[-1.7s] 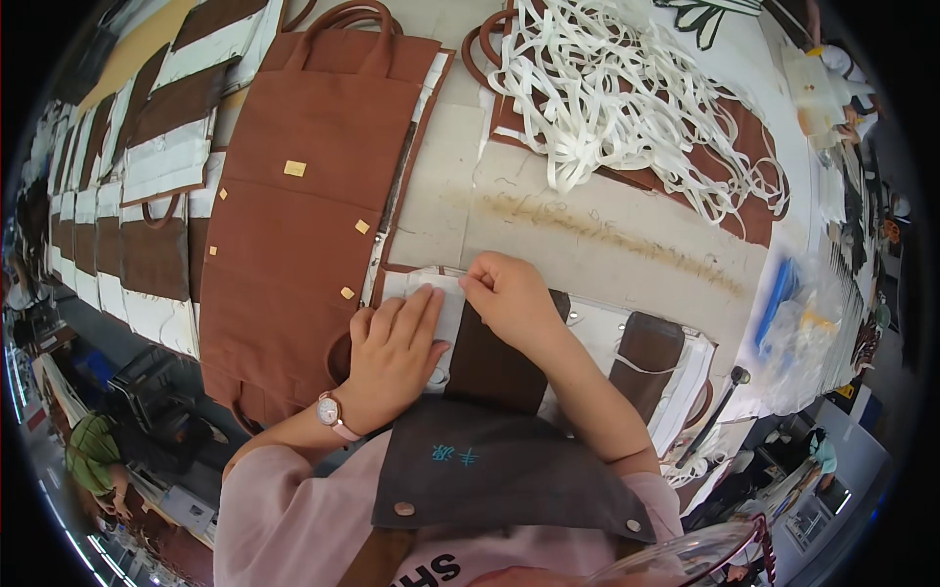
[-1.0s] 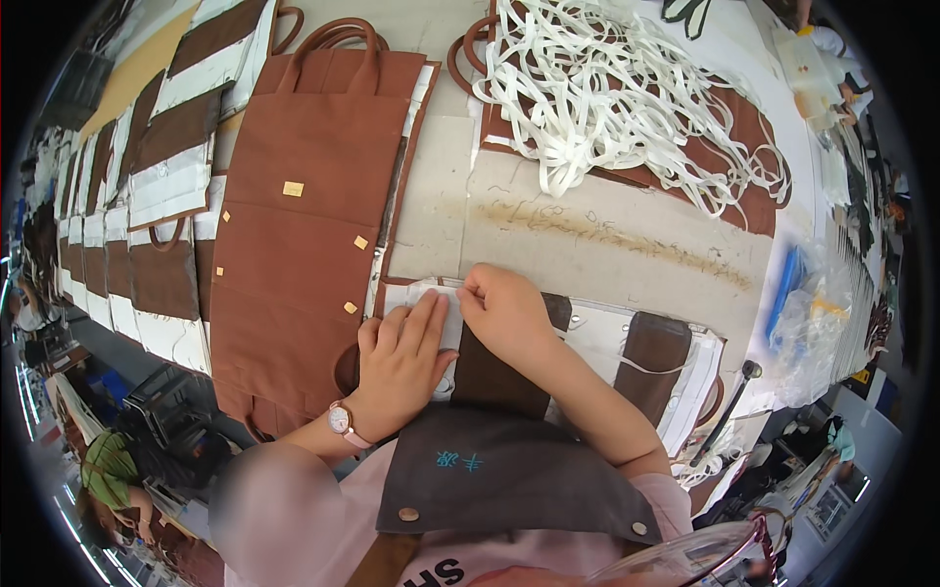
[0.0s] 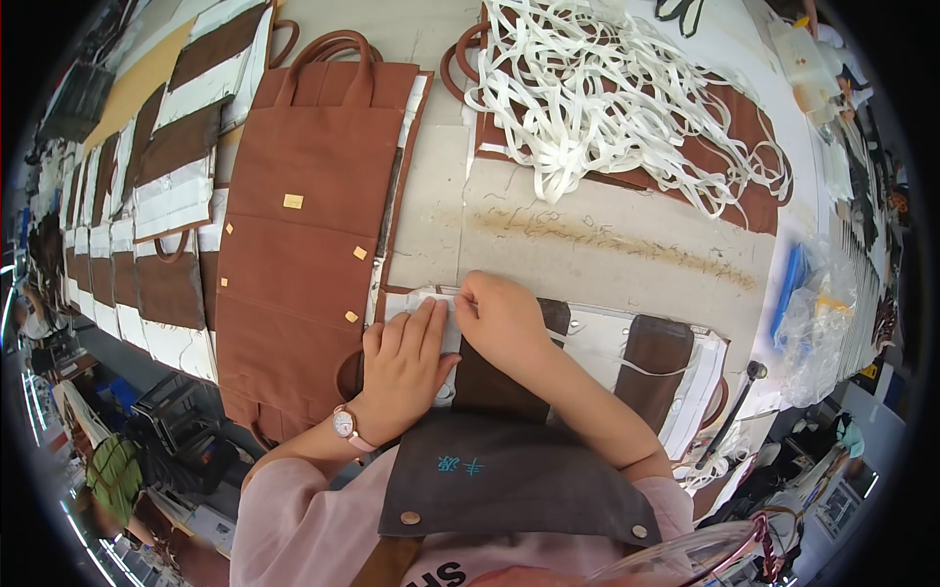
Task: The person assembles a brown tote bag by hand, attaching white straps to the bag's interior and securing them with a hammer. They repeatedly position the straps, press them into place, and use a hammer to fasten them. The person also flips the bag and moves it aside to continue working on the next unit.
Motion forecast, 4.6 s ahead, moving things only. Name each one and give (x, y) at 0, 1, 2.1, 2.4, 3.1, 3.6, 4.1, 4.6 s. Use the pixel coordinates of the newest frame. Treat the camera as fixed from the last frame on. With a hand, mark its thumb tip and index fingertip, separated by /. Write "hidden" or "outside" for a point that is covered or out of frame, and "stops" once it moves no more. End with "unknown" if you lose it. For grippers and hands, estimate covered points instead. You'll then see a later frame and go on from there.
thin white strap: (564, 339) (569, 324) (569, 322) (568, 320) (567, 321) (572, 313) stops
left hand: (448, 361)/(441, 303) (449, 361)/(451, 304) (475, 371)/(481, 310) (473, 364)/(480, 306) (475, 356)/(487, 303) (486, 365)/(486, 303) (477, 349)/(498, 304) (490, 354)/(495, 301)
right hand: (460, 301)/(471, 302) (516, 307)/(530, 310) (511, 305)/(521, 305) (508, 305)/(519, 306) (588, 328)/(599, 328) (588, 314)/(601, 318) stops

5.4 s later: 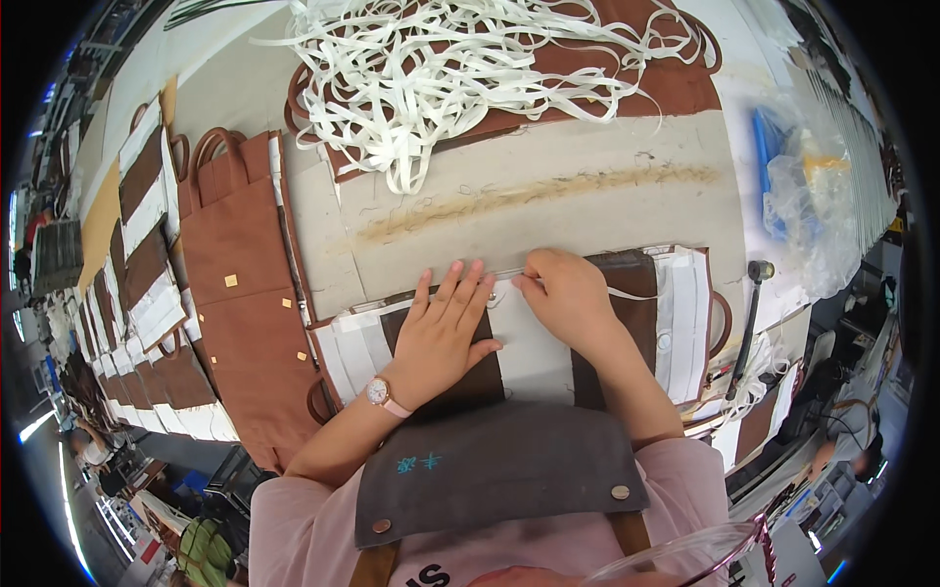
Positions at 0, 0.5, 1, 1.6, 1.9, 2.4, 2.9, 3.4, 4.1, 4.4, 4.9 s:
thin white strap: (507, 277) (507, 277) (505, 276) (506, 276) (536, 277) stops
left hand: (495, 347)/(489, 276) (497, 348)/(483, 287) (495, 342)/(488, 282) (443, 331)/(450, 287) (502, 317)/(516, 287) (503, 314)/(523, 278) (502, 312)/(535, 284) (520, 312)/(556, 273) (551, 303)/(571, 281) (559, 315)/(584, 272) (574, 315)/(606, 267)
right hand: (520, 278)/(538, 280) (523, 282)/(539, 284) (515, 280)/(529, 276) (531, 278)/(555, 271) (595, 274)/(612, 276) (594, 268)/(611, 270) (592, 266)/(611, 270) (589, 264)/(606, 270) (654, 267)/(665, 269) (649, 259)/(662, 262) (649, 258)/(661, 263)

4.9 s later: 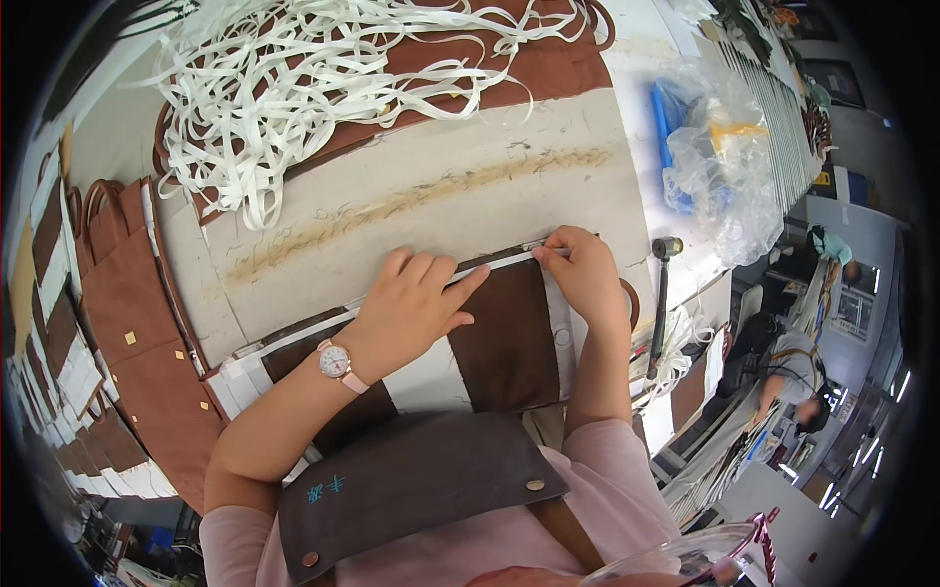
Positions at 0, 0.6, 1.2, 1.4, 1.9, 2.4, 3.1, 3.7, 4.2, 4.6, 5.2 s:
thin white strap: (416, 286) (417, 285) (419, 288) (420, 286) (418, 285) (415, 280) (392, 271) (421, 272) (397, 299) (393, 303) (381, 303)
left hand: (460, 324)/(485, 271) (498, 315)/(520, 253) (516, 312)/(543, 254) (523, 307)/(548, 252) (523, 304)/(546, 251) (524, 301)/(546, 248) (469, 326)/(474, 267) (321, 406)/(283, 364) (313, 405)/(265, 360) (305, 400)/(259, 353) (292, 408)/(256, 366)
right hand: (536, 252)/(551, 255) (572, 254)/(580, 256) (568, 247)/(575, 249) (577, 260)/(584, 250) (550, 280)/(562, 249) (549, 276)/(563, 240) (531, 268)/(538, 238) (494, 255)/(492, 237) (282, 337)/(272, 327) (277, 348)/(267, 340) (272, 353)/(254, 344)

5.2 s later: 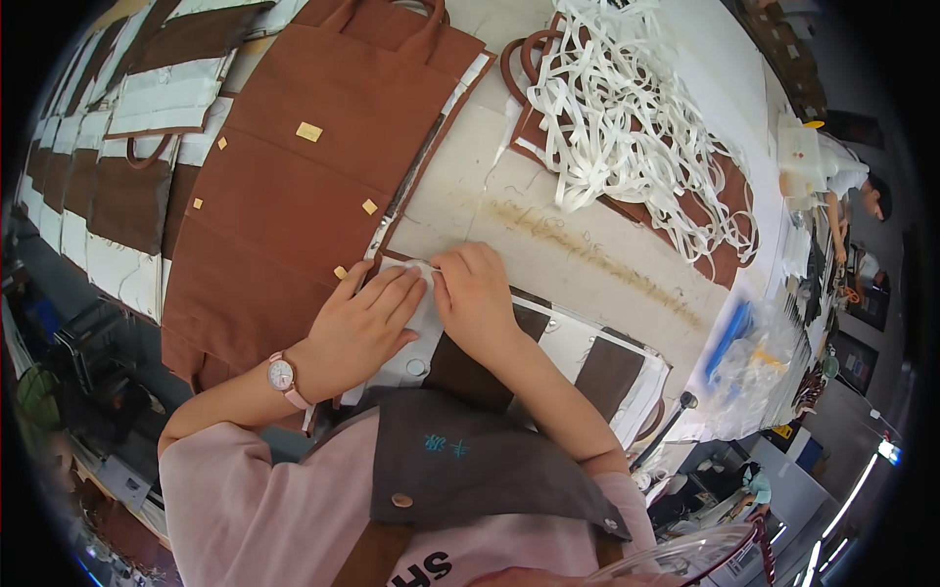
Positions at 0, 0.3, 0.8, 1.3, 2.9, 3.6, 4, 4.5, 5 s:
left hand: (406, 339)/(421, 283) (399, 335)/(408, 278) (398, 332)/(407, 278) (385, 291)/(403, 263) (406, 320)/(434, 275) (405, 315)/(420, 268) (401, 313)/(412, 260) (436, 328)/(458, 283) (431, 324)/(454, 283)
right hand: (439, 283)/(438, 264) (429, 279)/(424, 260) (422, 278)/(417, 260) (433, 288)/(420, 267) (445, 281)/(445, 267) (451, 289)/(441, 269) (449, 288)/(450, 265) (465, 281)/(468, 270) (470, 300)/(463, 284)

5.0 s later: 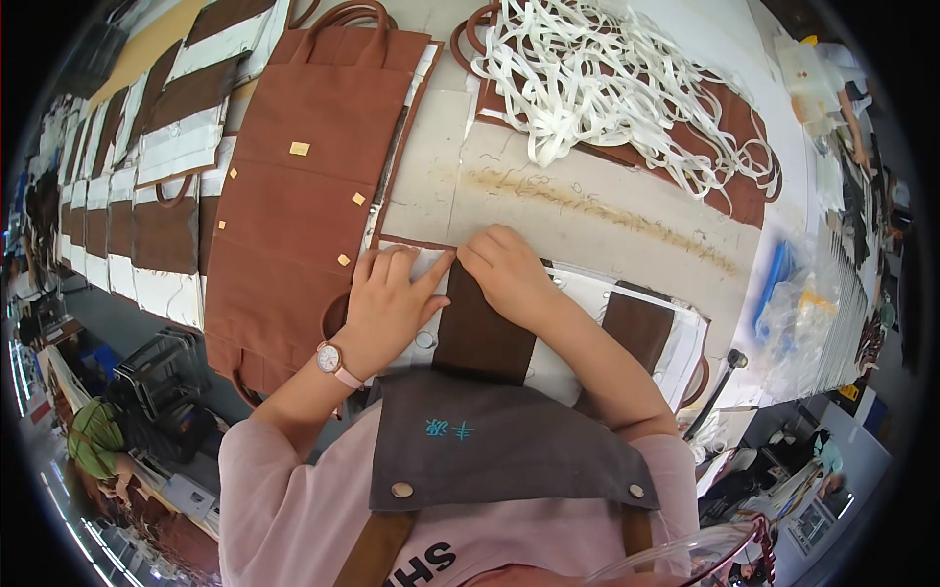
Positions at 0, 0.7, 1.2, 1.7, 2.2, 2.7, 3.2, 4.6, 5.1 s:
left hand: (441, 301)/(453, 256) (438, 294)/(446, 250) (445, 304)/(446, 257) (464, 309)/(471, 260) (466, 310)/(476, 264) (481, 319)/(491, 269) (483, 315)/(492, 264) (469, 300)/(468, 253) (479, 312)/(485, 266)
right hand: (475, 272)/(464, 257) (467, 281)/(456, 265) (465, 275)/(456, 257) (491, 266)/(485, 251) (514, 268)/(514, 252) (514, 274)/(516, 264) (499, 267)/(499, 251) (494, 286)/(486, 262) (513, 274)/(511, 261)

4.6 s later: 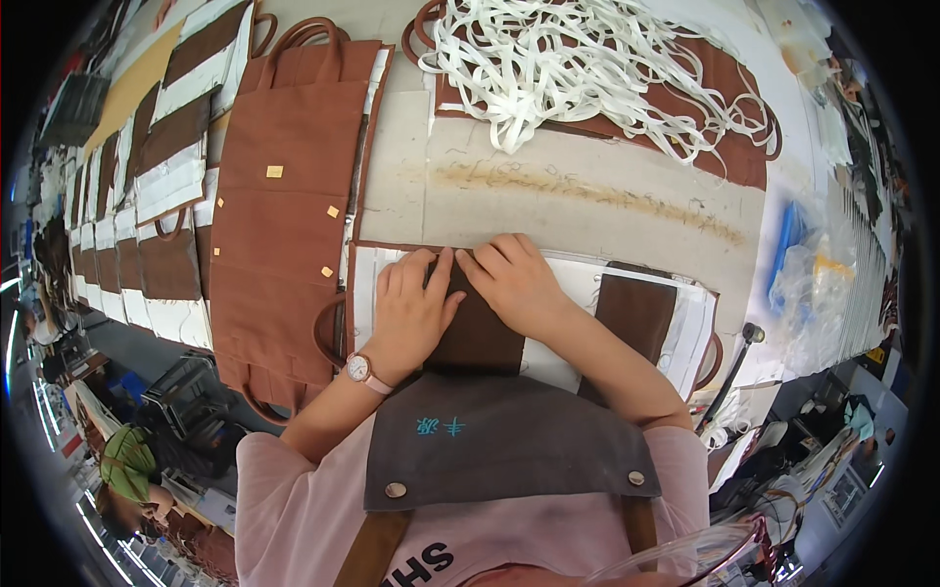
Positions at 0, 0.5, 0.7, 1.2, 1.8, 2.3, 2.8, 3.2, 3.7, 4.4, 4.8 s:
brown tote bag panel with white and dark striped interior: (558, 327) (556, 326) (557, 328) (557, 328) (559, 328) (552, 314) (543, 312) (540, 310) (543, 306) (547, 316) (554, 329)
left hand: (458, 296)/(449, 250) (470, 307)/(469, 261) (475, 307)/(478, 261) (477, 304)/(475, 260) (459, 294)/(445, 250) (485, 294)/(490, 252) (479, 285)/(485, 246) (478, 275)/(485, 240) (481, 266)/(489, 230) (487, 286)/(498, 251) (495, 298)/(507, 260)
right hand: (479, 280)/(468, 257) (499, 265)/(494, 253) (503, 271)/(494, 258) (507, 276)/(493, 258) (503, 277)/(490, 251) (498, 256)/(497, 245) (498, 241)/(500, 229) (498, 229)/(502, 225) (508, 211)/(506, 208) (517, 247)/(514, 234) (526, 263)/(525, 252)

